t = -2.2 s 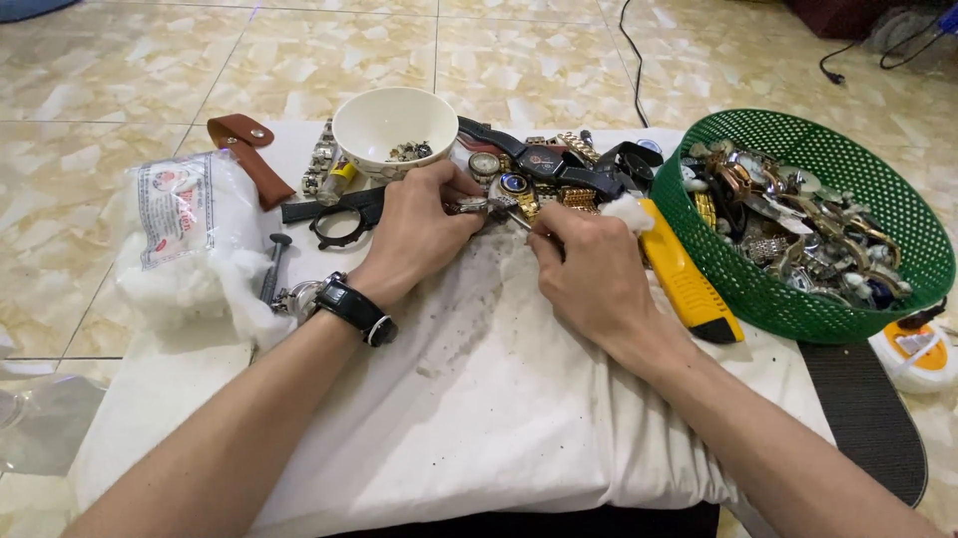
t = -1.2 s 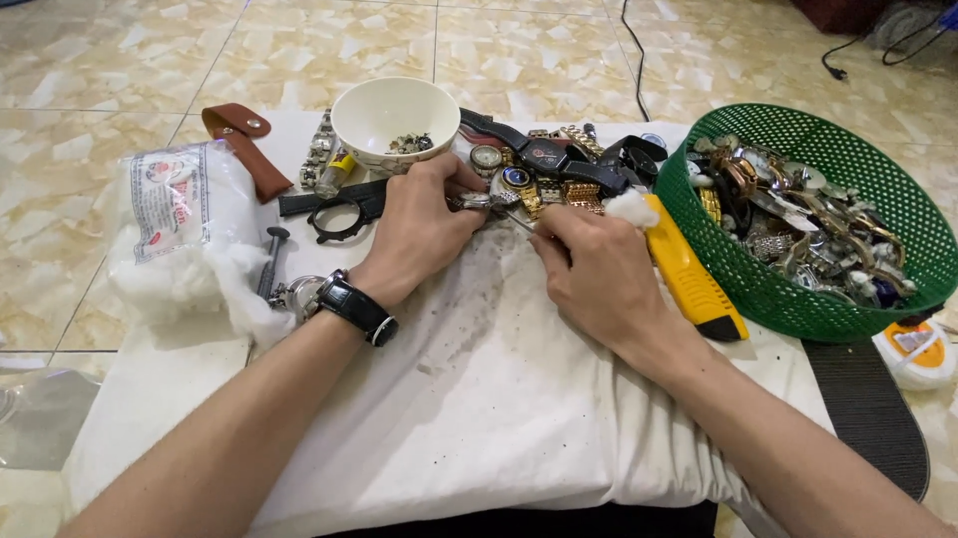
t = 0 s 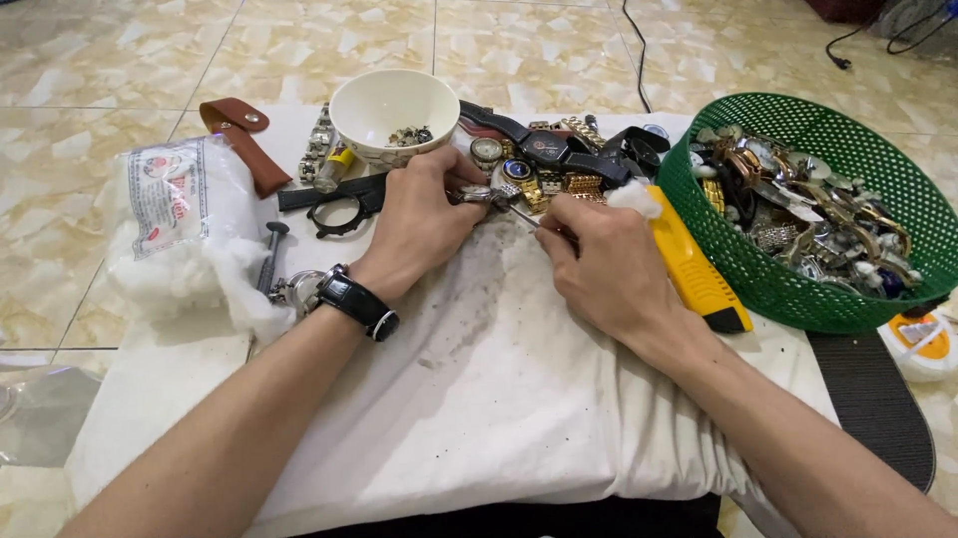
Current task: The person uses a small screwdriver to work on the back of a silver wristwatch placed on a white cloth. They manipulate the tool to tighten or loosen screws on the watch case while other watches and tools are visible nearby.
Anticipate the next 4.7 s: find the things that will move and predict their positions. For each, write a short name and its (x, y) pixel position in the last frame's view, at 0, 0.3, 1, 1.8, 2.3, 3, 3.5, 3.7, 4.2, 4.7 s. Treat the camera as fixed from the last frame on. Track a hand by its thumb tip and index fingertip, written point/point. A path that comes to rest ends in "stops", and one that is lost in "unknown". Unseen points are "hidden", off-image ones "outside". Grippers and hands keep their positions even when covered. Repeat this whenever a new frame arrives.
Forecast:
silver metal-band wristwatch: (482, 194) (482, 195) (483, 195) (482, 194) (468, 174) (475, 162) (490, 164) (490, 170) (479, 184) (484, 189)
thin metal tool (screwdriver or tweezers): (528, 218) (529, 219) (532, 220) (528, 217) (536, 202) (526, 219) (507, 243) (508, 243) (520, 228) (522, 229)
left hand: (480, 208)/(489, 181) (478, 207)/(487, 179) (482, 207)/(486, 180) (482, 207)/(486, 180) (488, 177)/(481, 174) (486, 180)/(481, 138) (470, 200)/(500, 111) (468, 195)/(498, 123) (465, 224)/(503, 159) (476, 228)/(511, 161)
right hand: (540, 232)/(544, 241) (544, 228)/(545, 238) (550, 232)/(554, 243) (541, 227)/(542, 236) (551, 217)/(549, 221) (538, 235)/(540, 237) (524, 257)/(525, 255) (527, 257)/(528, 256) (537, 245)/(540, 240) (536, 243)/(536, 247)

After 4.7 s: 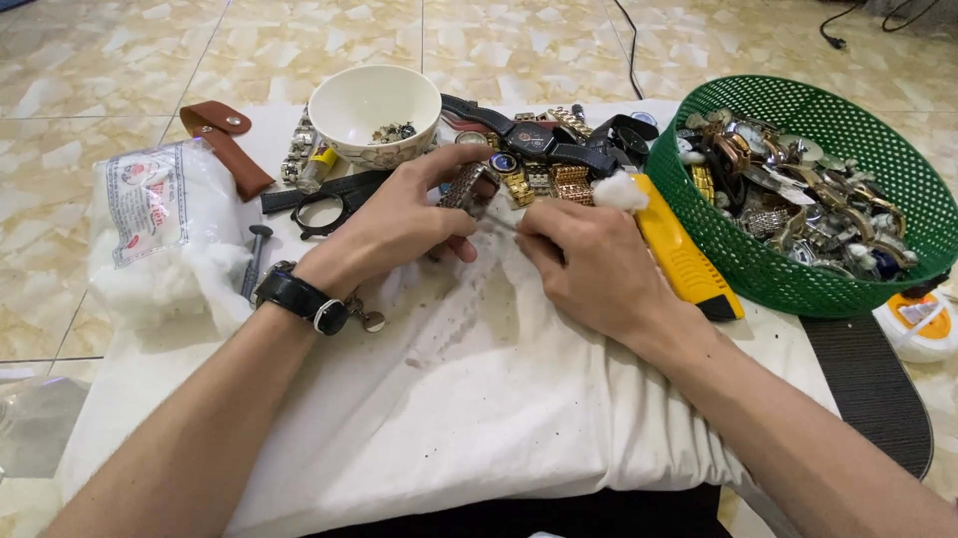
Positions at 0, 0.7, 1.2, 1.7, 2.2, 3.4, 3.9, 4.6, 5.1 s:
thin metal tool (screwdriver or tweezers): (506, 224) (512, 217) (507, 217) (511, 218) (517, 214) (523, 205) (517, 216) stops
left hand: (459, 225)/(493, 156) (456, 233)/(493, 160) (451, 223)/(490, 163) (457, 206)/(484, 175) (460, 209)/(478, 175) (460, 208)/(476, 175) (460, 203)/(476, 175) stops
right hand: (521, 238)/(521, 242) (525, 227)/(525, 235) (524, 231)/(526, 238) (525, 230)/(524, 234) (533, 224)/(527, 226) (542, 217)/(534, 209) (530, 223)/(519, 213) stops

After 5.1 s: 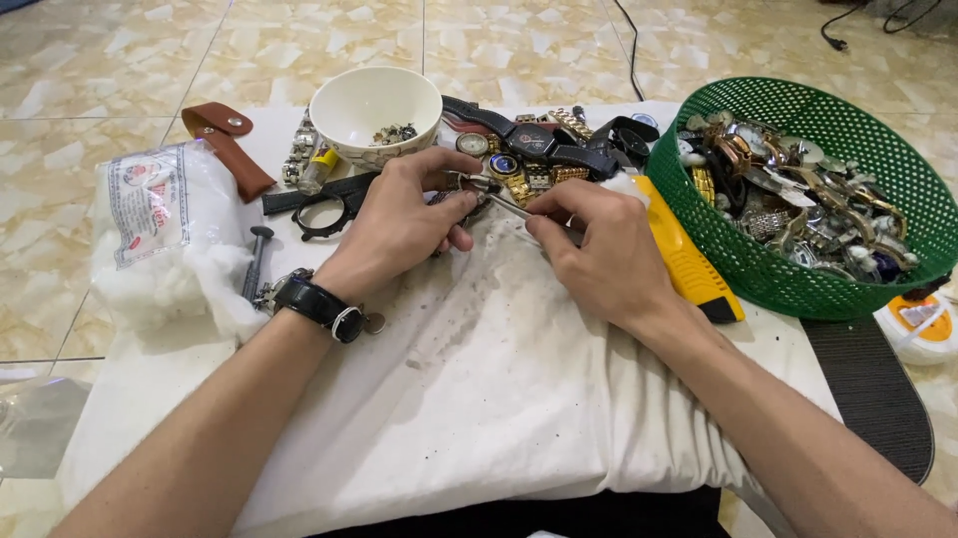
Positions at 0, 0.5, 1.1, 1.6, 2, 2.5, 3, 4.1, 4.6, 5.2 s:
thin metal tool (screwdriver or tweezers): (518, 211) (517, 216) (517, 216) (514, 213) (508, 212) (502, 224) (501, 227) (506, 218) (508, 223) (506, 228)
left hand: (466, 200)/(481, 172) (464, 203)/(482, 177) (465, 205)/(481, 177) (463, 204)/(481, 176) (451, 222)/(486, 167) stops
right hand: (538, 223)/(525, 217) (539, 225)/(522, 219) (536, 224)/(528, 221) (528, 218)/(520, 217) (523, 219)/(520, 223) (517, 231)/(519, 241) (516, 236)/(521, 249) (514, 229)/(514, 240) (516, 229)/(518, 241) (517, 231)/(510, 241)

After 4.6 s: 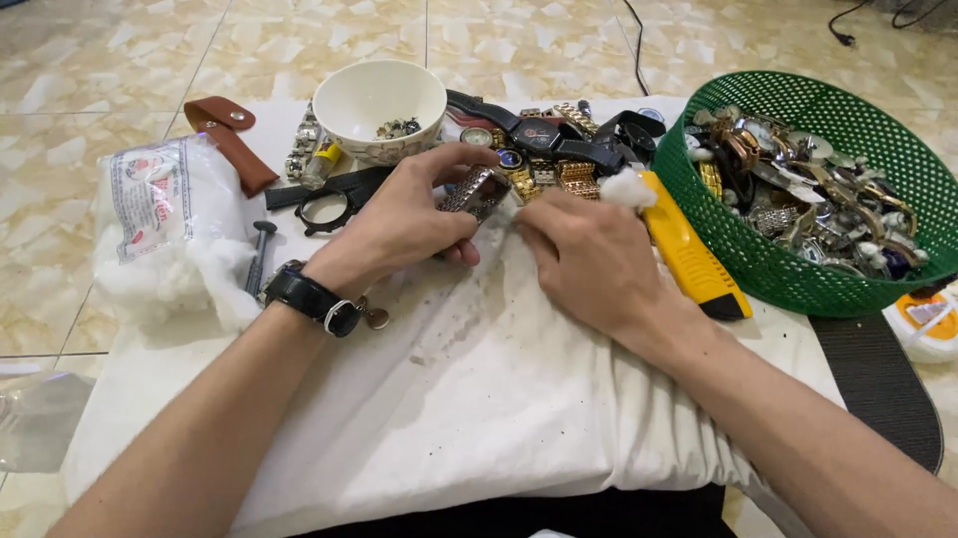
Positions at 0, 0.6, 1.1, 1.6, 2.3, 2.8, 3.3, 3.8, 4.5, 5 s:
left hand: (462, 226)/(496, 161) (455, 224)/(498, 163) (454, 223)/(496, 162) (455, 220)/(492, 157) (477, 209)/(497, 140) (484, 189)/(501, 148) (471, 170)/(492, 142) (457, 193)/(495, 149) (473, 197)/(507, 151) (469, 190)/(509, 151)

